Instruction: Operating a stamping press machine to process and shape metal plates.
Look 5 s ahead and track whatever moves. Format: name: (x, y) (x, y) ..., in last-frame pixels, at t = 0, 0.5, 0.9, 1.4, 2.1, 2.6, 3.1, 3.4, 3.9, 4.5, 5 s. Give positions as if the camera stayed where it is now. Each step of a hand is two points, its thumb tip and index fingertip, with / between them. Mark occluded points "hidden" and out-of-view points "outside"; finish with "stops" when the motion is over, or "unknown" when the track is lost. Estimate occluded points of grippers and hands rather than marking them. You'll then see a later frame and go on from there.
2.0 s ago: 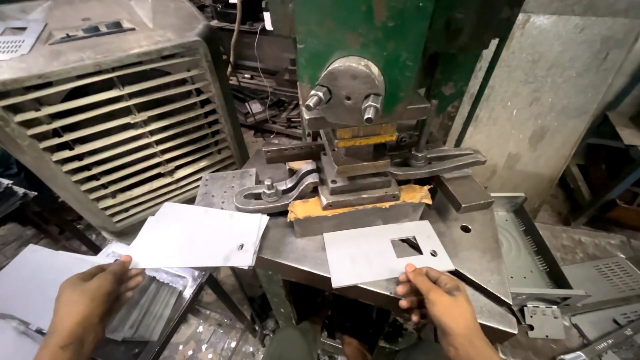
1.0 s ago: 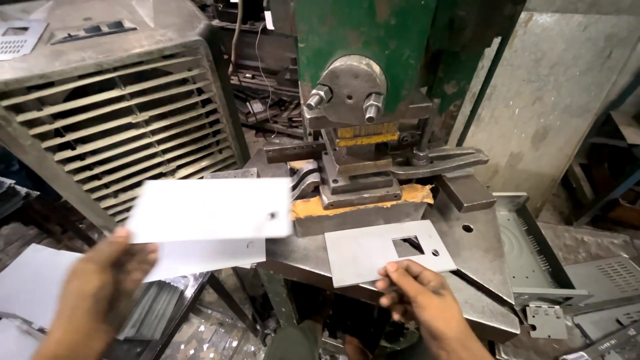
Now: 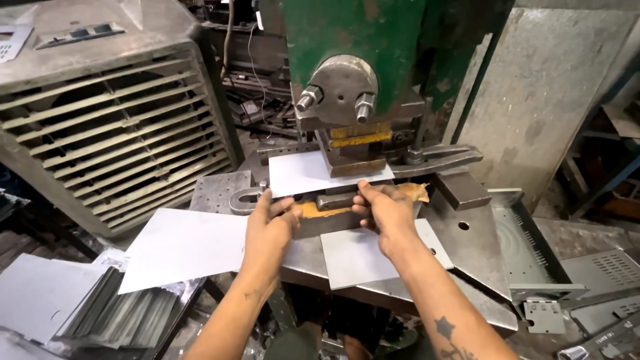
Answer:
grey metal plate: (328, 173) (330, 173) (332, 169) (331, 162) (389, 250) (383, 248) (375, 252) stops
grey metal plate: (192, 248) (192, 248) (192, 248) (192, 248) (192, 248) (192, 248) (184, 231) (300, 221) (325, 173) stops
left hand: (292, 215)/(269, 191) (290, 224)/(267, 193) (289, 223)/(266, 193) (273, 190)/(271, 187) (315, 283)/(314, 282) (214, 257)/(195, 241) (109, 251)/(115, 258) (220, 236)/(226, 243) (277, 202)/(275, 196) (279, 205)/(270, 192) (269, 191)/(273, 191)
right hand: (363, 182)/(363, 192) (362, 184)/(363, 194) (361, 184)/(361, 193) (362, 180)/(361, 190) (419, 267)/(415, 272) (423, 263)/(420, 278) (409, 263)/(404, 275) (366, 251)/(362, 251) (357, 185)/(357, 193) stops

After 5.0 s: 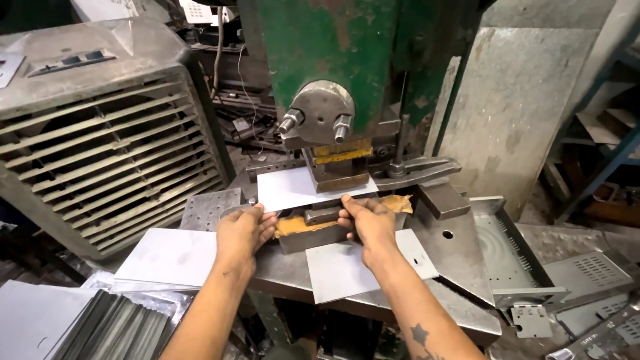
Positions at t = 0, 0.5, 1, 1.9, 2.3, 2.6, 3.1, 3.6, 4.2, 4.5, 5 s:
grey metal plate: (315, 187) (316, 185) (315, 184) (369, 267) (366, 270) (353, 270) stops
grey metal plate: (178, 257) (178, 257) (178, 257) (178, 257) (178, 257) (187, 258) (158, 265) (245, 236) (310, 189) stops
left hand: (260, 207)/(264, 206) (259, 206)/(265, 206) (260, 204)/(266, 205) (316, 289)/(307, 287) (189, 254)/(150, 247) (132, 272)/(112, 283) (95, 282)/(103, 291) (176, 249)/(181, 247) (253, 213)/(261, 212) (259, 214)/(266, 211) (261, 215)/(266, 212)
right hand: (347, 197)/(348, 206) (347, 196)/(348, 206) (348, 196)/(349, 206) (406, 274)/(403, 284) (405, 275)/(405, 290) (406, 275)/(404, 290) (405, 276)/(404, 290) (370, 272)/(364, 278) (345, 197)/(345, 204) (349, 196)/(350, 207) (355, 198)/(353, 205)

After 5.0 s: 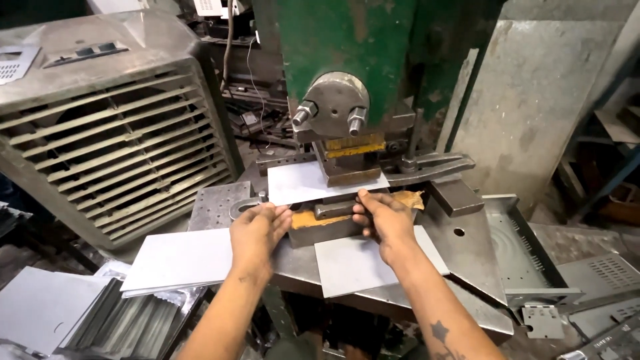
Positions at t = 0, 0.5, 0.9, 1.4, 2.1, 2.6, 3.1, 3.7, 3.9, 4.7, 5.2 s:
grey metal plate: (326, 182) (325, 179) (326, 181) (326, 178) (364, 251) (380, 260) (380, 257) (388, 256) (387, 253) (379, 260) (379, 260)
grey metal plate: (185, 260) (185, 260) (185, 260) (185, 260) (185, 260) (185, 260) (185, 260) (185, 260) (185, 260) (185, 260) (200, 254)
left hand: (269, 207)/(274, 204) (267, 205)/(273, 204) (269, 205)/(274, 205) (267, 201)/(273, 200) (316, 304)/(317, 297) (319, 290)/(308, 277) (330, 281)/(318, 258) (341, 295)/(322, 262) (341, 297)/(324, 265) (174, 266)/(138, 248) (145, 279)/(149, 287)
right hand: (363, 192)/(362, 198) (363, 191)/(361, 197) (362, 191)/(362, 198) (363, 190)/(362, 196) (403, 287)/(395, 290) (427, 260)/(424, 269) (439, 253)/(442, 232) (432, 278)/(441, 244) (432, 277)/(440, 252) (433, 274)/(443, 259) (445, 268)/(449, 263)

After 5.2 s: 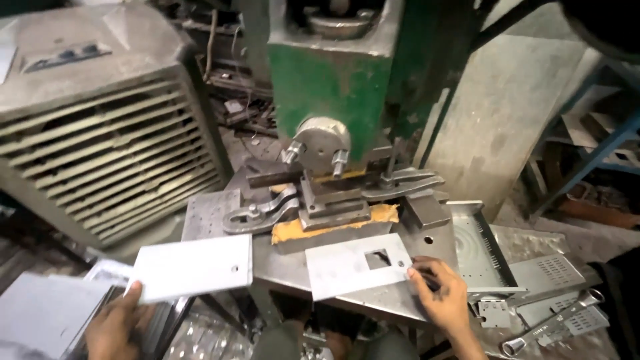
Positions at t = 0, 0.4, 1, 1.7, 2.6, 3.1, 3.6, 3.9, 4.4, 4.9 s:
grey metal plate: (192, 268) (185, 272) (184, 286) (196, 268) (161, 285) (199, 268) (302, 208) stops
left hand: (137, 288)/(141, 294) (123, 295)/(136, 298) (128, 316)/(134, 310) (142, 283)/(150, 288) (106, 311)/(121, 317) (139, 289)/(154, 292) (262, 225)/(271, 225) (266, 225)/(266, 220) (276, 237)/(258, 217) (272, 238)/(258, 216)
right hand: (411, 273)/(415, 269) (412, 270)/(413, 267) (416, 276)/(418, 272) (414, 273)/(415, 270) (413, 271)/(414, 267) (369, 290)/(364, 280) (343, 220)/(340, 221) (338, 213)/(336, 215) stops

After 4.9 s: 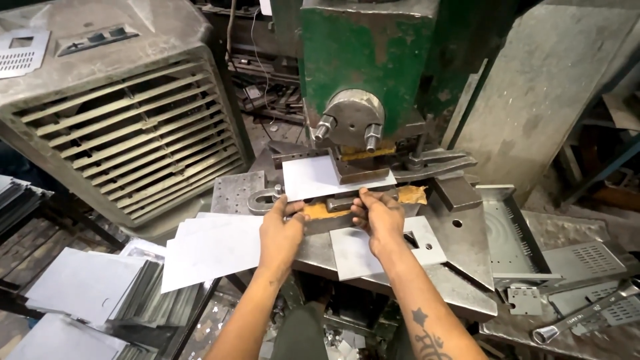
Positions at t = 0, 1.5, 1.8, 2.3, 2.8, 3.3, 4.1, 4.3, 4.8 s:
grey metal plate: (338, 176) (388, 242) (384, 246) (368, 250) stops
grey metal plate: (218, 254) (218, 254) (222, 250) (309, 225) (334, 180) (334, 176) (337, 177) (338, 176) (343, 190)
left hand: (299, 215)/(285, 194) (247, 263)/(237, 253) (171, 272)/(162, 280) (243, 236)/(241, 240) (285, 208)/(288, 203) (294, 216)/(285, 197) (299, 215)/(287, 198) (299, 209)/(289, 197) (316, 245)/(306, 231)
right hand: (363, 189)/(363, 195) (403, 251)/(399, 253) (409, 257)/(400, 272) (357, 265)/(355, 253) (357, 195)/(356, 199) (357, 191)/(357, 195) (360, 190)/(359, 194) (360, 190)/(359, 195) (368, 193)/(370, 197)

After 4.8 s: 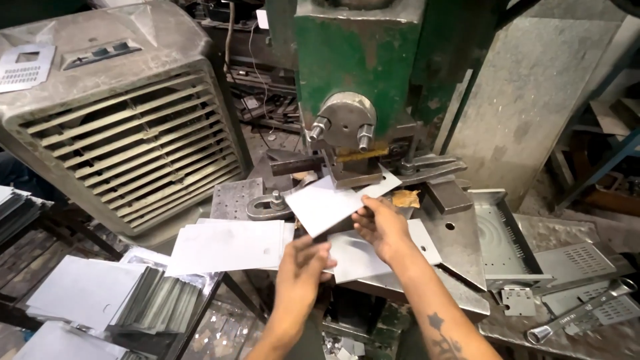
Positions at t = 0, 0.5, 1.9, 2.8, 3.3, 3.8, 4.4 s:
grey metal plate: (340, 197) (382, 248) (365, 256) stops
grey metal plate: (226, 246) (228, 247) (329, 185) (332, 185) (334, 184) stops
left hand: (314, 251)/(305, 237) (183, 263)/(160, 265) (283, 213)/(288, 210) (296, 225)/(284, 207) stops
right hand: (365, 199)/(367, 203) (399, 262)/(397, 268) (356, 205)/(355, 206) (358, 197)/(356, 202) stops

